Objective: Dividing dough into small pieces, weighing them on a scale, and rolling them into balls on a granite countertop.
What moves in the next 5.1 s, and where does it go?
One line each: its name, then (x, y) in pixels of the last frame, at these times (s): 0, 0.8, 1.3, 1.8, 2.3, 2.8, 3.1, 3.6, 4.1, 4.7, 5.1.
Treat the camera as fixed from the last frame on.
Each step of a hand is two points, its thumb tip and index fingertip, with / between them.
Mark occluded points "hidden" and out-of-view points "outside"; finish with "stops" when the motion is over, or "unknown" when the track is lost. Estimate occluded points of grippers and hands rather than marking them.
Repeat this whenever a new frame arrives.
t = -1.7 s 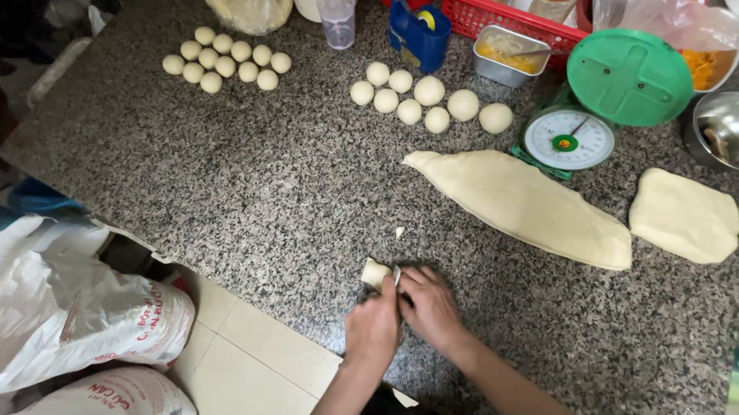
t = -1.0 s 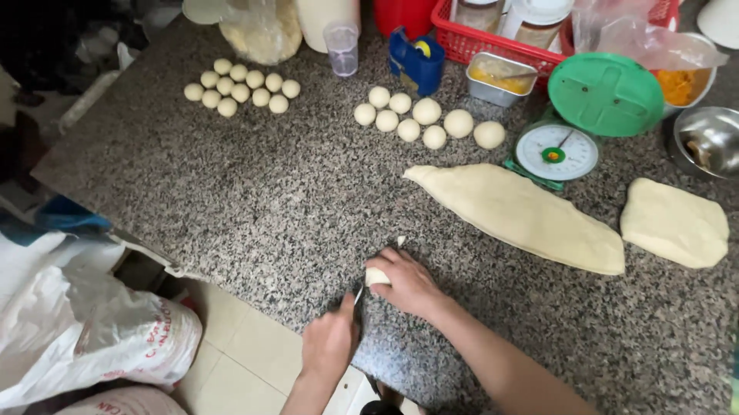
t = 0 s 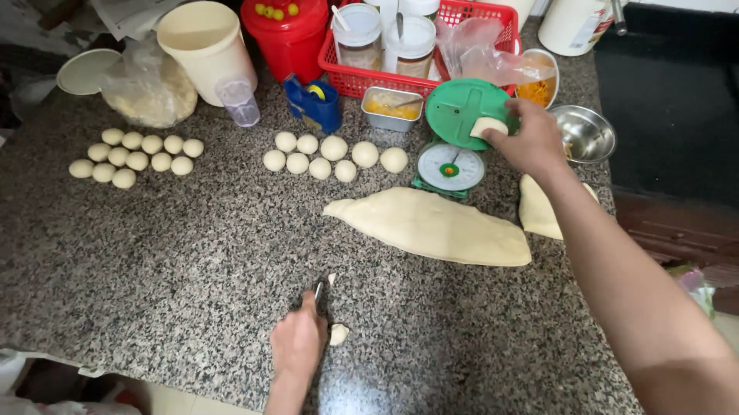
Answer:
white plastic dough scraper: (319, 290) (321, 295) (270, 334) (268, 337) (274, 339) (289, 353) (296, 332) (485, 212) (515, 228) (514, 231) (516, 238)
small dough piece: (488, 128) (469, 130) (325, 279) (170, 245) (204, 287) (204, 287) (204, 287) hidden hidden hidden hidden
small dough scrap: (338, 334) (338, 334) (338, 334) (338, 334) (357, 340) (280, 289) (297, 306) hidden hidden hidden hidden
left hand: (307, 316)/(306, 301) (317, 323)/(308, 299) (271, 365)/(261, 342) (265, 364)/(254, 345) (277, 365)/(262, 343) (283, 385)/(273, 347) (290, 347)/(290, 329) (469, 217)/(490, 203) (490, 235)/(507, 223) (491, 230)/(510, 222) (494, 238)/(513, 231)
right hand: (489, 135)/(511, 108) (464, 143)/(479, 130) (332, 285)/(324, 271) (176, 240)/(167, 213) (362, 351)/(355, 335) (275, 298)/(274, 291) (337, 271)/(336, 252) (470, 239)/(514, 246) (474, 245)/(497, 243) (477, 254)/(499, 247) (484, 251)/(505, 245)

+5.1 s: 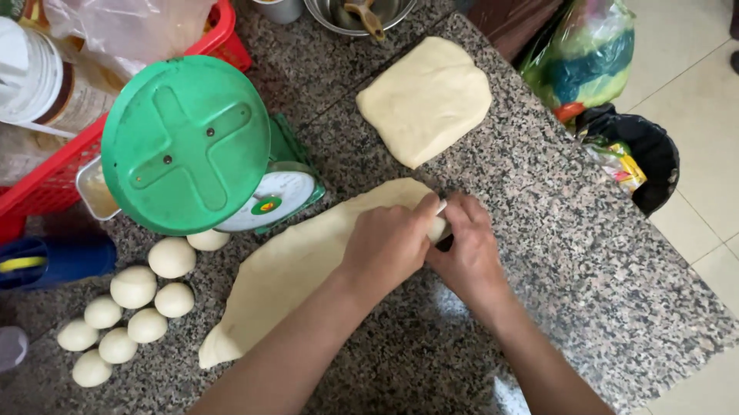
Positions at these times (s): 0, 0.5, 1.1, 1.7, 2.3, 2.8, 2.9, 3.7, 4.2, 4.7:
white plastic dough scraper: (441, 207) (461, 215) (437, 182) (402, 259) (422, 251) (344, 309) (343, 308) (293, 293) (288, 328) (303, 320)
long dough strip: hidden hidden (393, 267) (401, 271) (410, 288) (408, 314) (405, 314) (353, 332) (366, 329) (363, 338)
left hand: (420, 230)/(432, 200) (440, 236)/(447, 219) (429, 199)/(429, 171) (379, 276)/(397, 254) (406, 263)/(413, 247) (324, 318)/(328, 303) (324, 320)/(332, 302) (281, 311)/(285, 278) (268, 331)/(268, 323) (298, 336)/(295, 315)
right hand: (421, 241)/(435, 216) (424, 262)/(441, 227) (425, 260)/(462, 233) (388, 279)/(417, 256) (392, 302)/(414, 270) (337, 318)/(361, 293) (339, 319)/(356, 291) (316, 358)/(341, 310) (286, 355)/(309, 319) (299, 381)/(307, 331)

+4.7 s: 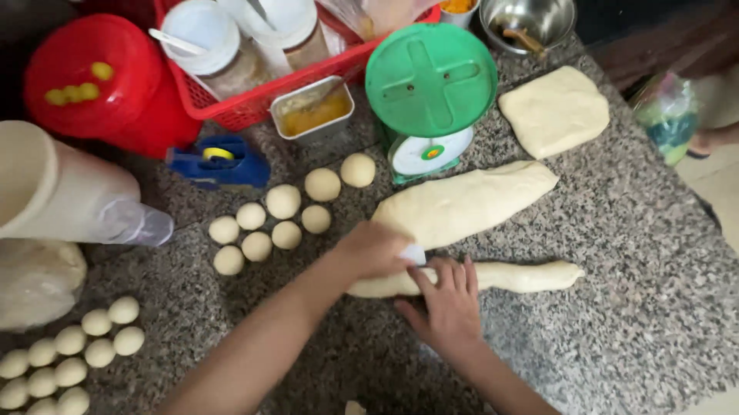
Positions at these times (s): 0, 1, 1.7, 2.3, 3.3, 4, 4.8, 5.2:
white plastic dough scraper: (411, 254) (330, 318) (404, 364) outside (434, 373) (414, 372) (393, 370) (389, 375)
long dough strip: (462, 277) (463, 274) (461, 274) (504, 305) (520, 287) (525, 285) (517, 291) (517, 291)
small dough piece: hidden hidden hidden hidden (413, 403) (413, 403) (513, 108) (495, 96)
left hand: (406, 264)/(401, 250) (337, 312)/(333, 300) (413, 367)/(396, 342) outside outside/(429, 399) outside/(412, 379) (403, 406)/(379, 381) (403, 410)/(378, 386)
right hand: (398, 302)/(411, 264) (474, 322)/(467, 280) (559, 302)/(543, 268) (489, 396)/(454, 349) (442, 353)/(421, 343) (434, 366)/(422, 359) (504, 118)/(502, 61) (498, 106)/(500, 57)

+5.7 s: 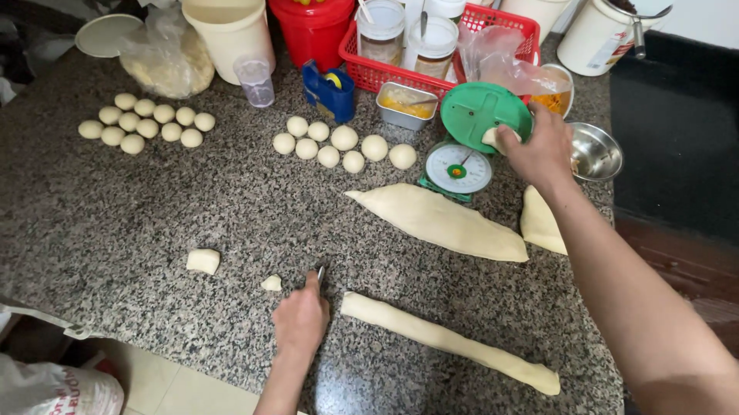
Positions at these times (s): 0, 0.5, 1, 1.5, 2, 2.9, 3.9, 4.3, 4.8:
white plastic dough scraper: (320, 276) (307, 290) (276, 314) (294, 276) (288, 300) (345, 293) (376, 269) (331, 311) (340, 275)
small dough piece: (493, 137) (465, 142) (306, 291) (314, 289) (316, 275) (224, 221) stops
small dough piece: hidden hidden hidden hidden hidden hidden (346, 284) (355, 286) (487, 143)
left hand: (309, 300)/(307, 275) (302, 317)/(295, 296) (266, 342)/(264, 318) (281, 295)/(281, 282) (272, 322)/(274, 297) (343, 321)/(337, 304) (365, 286)/(364, 274) (319, 332)/(319, 313) (325, 299)/(324, 276)
right hand: (503, 130)/(534, 105) (463, 151)/(470, 114) (295, 295)/(294, 280) (306, 293)/(305, 285) (303, 284)/(307, 246) (371, 322)/(373, 287) (370, 319)/(370, 292) (355, 300)/(348, 277) (478, 154)/(501, 118)

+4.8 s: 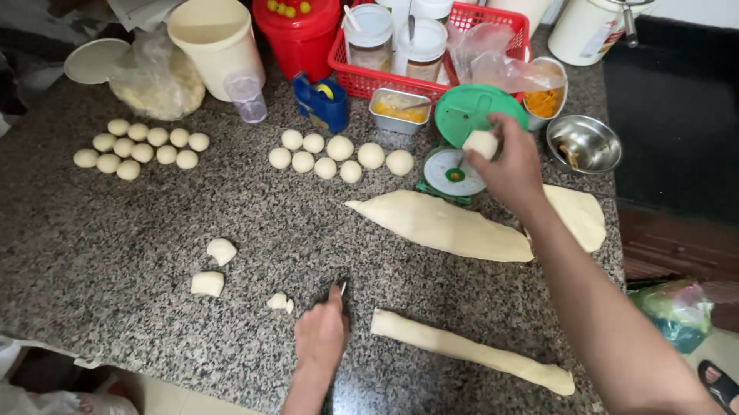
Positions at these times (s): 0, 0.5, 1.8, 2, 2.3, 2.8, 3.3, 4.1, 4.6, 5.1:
white plastic dough scraper: (343, 288) (339, 283) (265, 309) (261, 310) (266, 315) (287, 333) (370, 301) (402, 286) (344, 320) (351, 287)
long dough strip: (471, 350) (471, 350) (471, 350) (471, 350) (471, 350) (471, 350) (473, 336) (483, 347) stops
small dough piece: (480, 144) (479, 138) (307, 305) (310, 306) (286, 237) (241, 233) stops
small dough piece: hidden hidden hidden hidden hidden hidden hidden (373, 301) (377, 305) (494, 135)
left hand: (331, 315)/(327, 291) (328, 308)/(328, 293) (257, 334)/(250, 308) (258, 337)/(249, 319) (256, 344)/(255, 324) (278, 362)/(275, 339) (364, 321)/(363, 307) (392, 305)/(391, 291) (330, 347)/(331, 323) (336, 313)/(337, 294)
right hand: (472, 156)/(493, 118) (485, 145)/(504, 114) (302, 311)/(294, 276) (306, 314)/(298, 287) (271, 248)/(267, 221) (309, 239)/(309, 208) (404, 329)/(400, 303) (397, 331)/(396, 307) (378, 318)/(373, 300) (492, 147)/(506, 101)

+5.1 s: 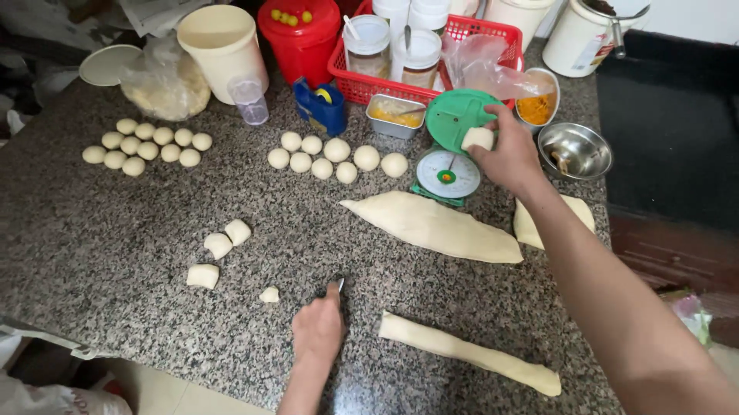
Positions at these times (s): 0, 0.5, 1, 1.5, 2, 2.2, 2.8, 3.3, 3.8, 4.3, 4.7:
white plastic dough scraper: (341, 285) (337, 284) (304, 308) (285, 287) (284, 277) (276, 296) (261, 329) (394, 336) (408, 338) (293, 299) (306, 280)
long dough strip: (470, 353) (470, 353) (470, 353) (470, 353) (470, 353) (470, 353) (467, 342) (464, 333) (457, 334) (398, 312) (401, 314)
small dough piece: (478, 139) (469, 140) (462, 140) (312, 292) (308, 318) (311, 296) (182, 249) stops
left hand: (325, 309)/(326, 291) (322, 307)/(323, 289) (301, 334)/(295, 315) (282, 307)/(282, 297) (276, 297)/(273, 278) (263, 328)/(265, 302) (252, 359)/(250, 336) (390, 344)/(391, 323) (406, 340)/(397, 341) (295, 320)/(285, 302) (304, 306)/(303, 287)
right hand: (475, 151)/(489, 109) (478, 144)/(495, 115) (455, 148)/(475, 133) (305, 301)/(309, 282) (300, 325)/(299, 310) (300, 307)/(298, 288) (206, 240)/(221, 207) (444, 348)/(452, 302) (448, 348)/(446, 333) (361, 317)/(364, 283) (338, 310)/(338, 293)

